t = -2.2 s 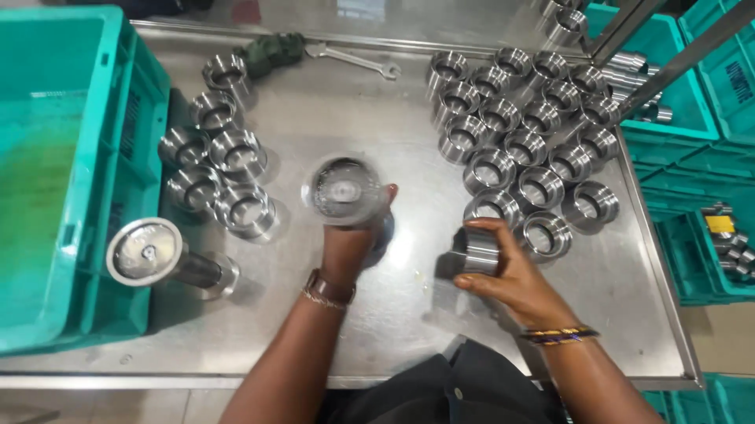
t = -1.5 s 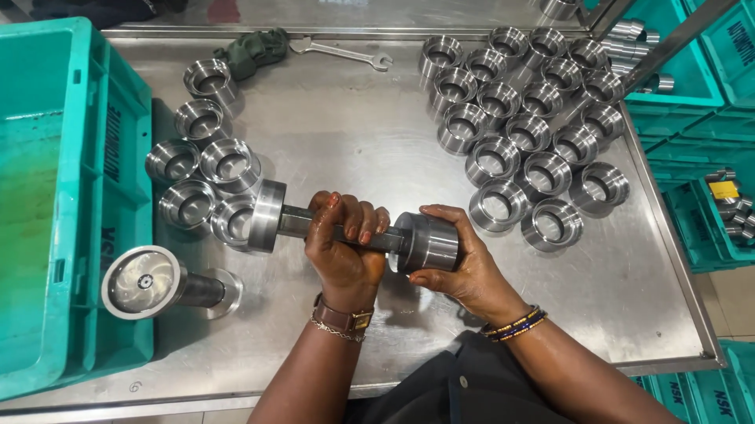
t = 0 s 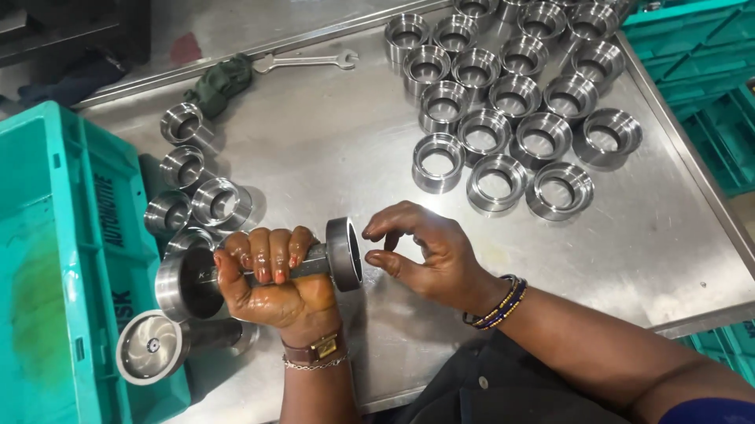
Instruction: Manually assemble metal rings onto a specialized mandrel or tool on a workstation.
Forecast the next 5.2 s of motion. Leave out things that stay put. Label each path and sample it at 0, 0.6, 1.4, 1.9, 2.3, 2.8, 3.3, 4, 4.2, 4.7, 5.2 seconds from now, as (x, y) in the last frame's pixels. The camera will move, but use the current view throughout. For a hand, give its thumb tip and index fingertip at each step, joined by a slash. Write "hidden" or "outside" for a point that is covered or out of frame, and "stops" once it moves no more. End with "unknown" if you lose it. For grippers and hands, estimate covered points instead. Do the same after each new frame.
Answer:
double-ended steel plug gauge: (265, 269) (270, 269) (269, 268) (270, 268) (271, 268) (274, 270) (274, 273) (273, 272) (272, 275) (204, 310) (303, 261)
machined steel ring: (189, 245) (189, 245) (189, 245) (189, 245) (189, 245) (189, 245) (189, 245) (189, 245) (189, 245) (189, 245) (392, 305)
left hand: (215, 254)/(245, 271) (225, 256)/(251, 269) (230, 254)/(254, 269) (228, 254)/(256, 269) (228, 254)/(254, 269) (233, 252)/(259, 269) (236, 254)/(261, 270) (231, 252)/(260, 271) (235, 254)/(259, 270) (209, 266)/(201, 274) (343, 236)/(319, 228)
right hand: (372, 261)/(373, 232) (363, 270)/(357, 239) (361, 266)/(359, 244) (365, 268)/(365, 241) (367, 268)/(364, 242) (370, 259)/(358, 241) (371, 261)/(358, 245) (369, 268)/(360, 251) (370, 261)/(359, 247) (288, 276)/(265, 253) (414, 310)/(403, 249)

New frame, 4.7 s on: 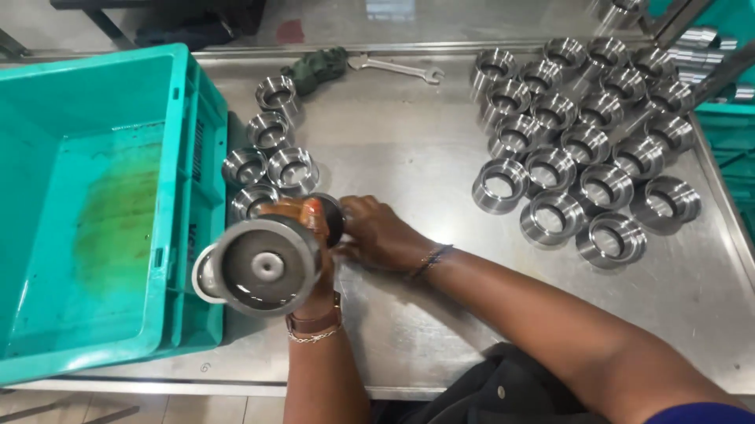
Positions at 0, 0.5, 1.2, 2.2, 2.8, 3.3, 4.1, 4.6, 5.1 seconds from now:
double-ended steel plug gauge: (289, 247) (371, 231) (402, 243) (364, 226) (354, 239) (303, 245) (368, 231) (388, 235) (392, 242)
machined steel ring: (252, 203) (468, 272) (494, 243) (521, 236) (456, 253) (400, 176) (434, 116) stops
machined steel ring: (293, 172) (293, 172) (293, 172) (293, 172) (293, 172) (293, 172) (450, 255) (491, 238) (469, 239)
left hand: (303, 209)/(293, 216) (411, 216)/(394, 204) (422, 236)/(426, 232) (398, 204)/(405, 213) (335, 207)/(346, 217) (315, 217)/(304, 228) (405, 217)/(388, 202) (401, 229)/(401, 224) (424, 234)/(423, 230)
right hand: (338, 249)/(323, 223) (451, 306)/(452, 247) (483, 283)/(478, 216) (505, 274)/(505, 197) (438, 292)/(441, 221) (386, 209)/(385, 162) (440, 284)/(436, 219) (477, 278)/(473, 208) (458, 280)/(455, 212)

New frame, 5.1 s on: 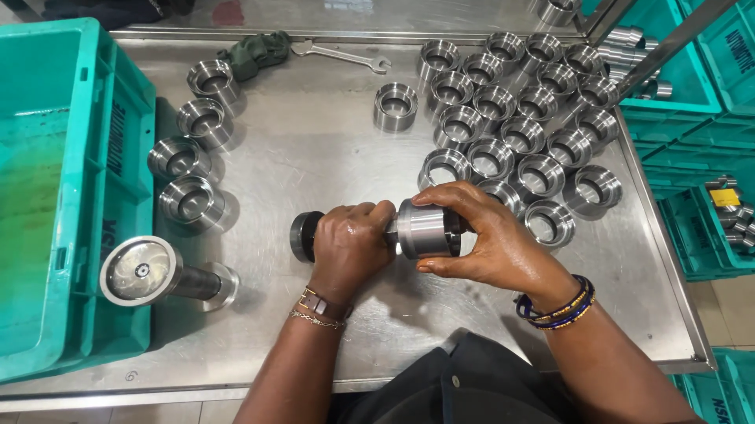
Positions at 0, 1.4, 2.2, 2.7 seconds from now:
double-ended steel plug gauge: (354, 233) (292, 229) (282, 226) (267, 227)
machined steel ring: (445, 171) (445, 171) (445, 177) (420, 160)
machined steel ring: (432, 230) (419, 217) (384, 182) (384, 182)
left hand: (386, 226)/(386, 221) (266, 199)/(275, 210) (289, 196)/(280, 213) (280, 200)/(276, 212)
right hand: (421, 270)/(419, 202) (399, 255)/(405, 191) (444, 177)/(435, 123) (414, 157)/(398, 113)

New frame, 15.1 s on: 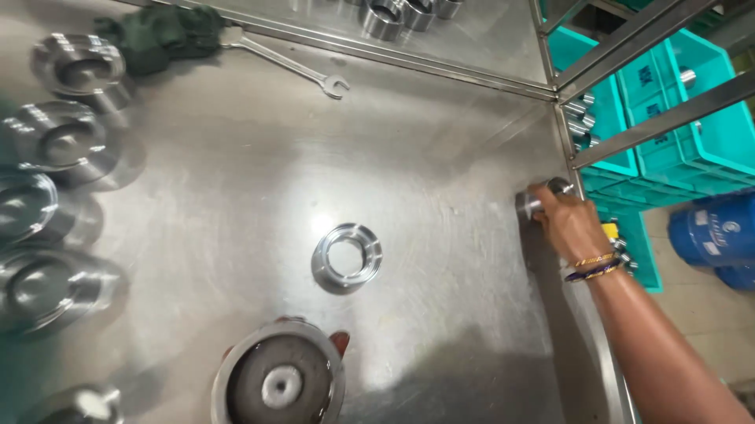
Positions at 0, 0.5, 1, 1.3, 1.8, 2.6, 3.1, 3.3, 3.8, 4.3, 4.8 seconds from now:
double-ended steel plug gauge: hidden hidden (283, 386) (303, 361) (305, 374) (314, 365) (324, 397) (324, 399) (334, 405) outside outside
machined steel ring: (348, 256) (335, 245) (405, 115) (450, 42) (471, 43) stops
machined steel ring: (540, 200) (392, 246) (458, 107) (478, 42) (509, 57) stops
machined steel ring: (59, 139) (59, 139) (59, 139) (59, 139) (59, 139) (435, 360) outside outside outside (436, 421) (454, 399)
right hand: (531, 214)/(530, 188) (371, 291)/(341, 259) (395, 151)/(421, 128) (441, 66)/(467, 52) (139, 194)/(92, 131) (418, 381)/(420, 315) outside/(455, 388) outside/(447, 397) outside outside/(415, 360) outside/(438, 335)

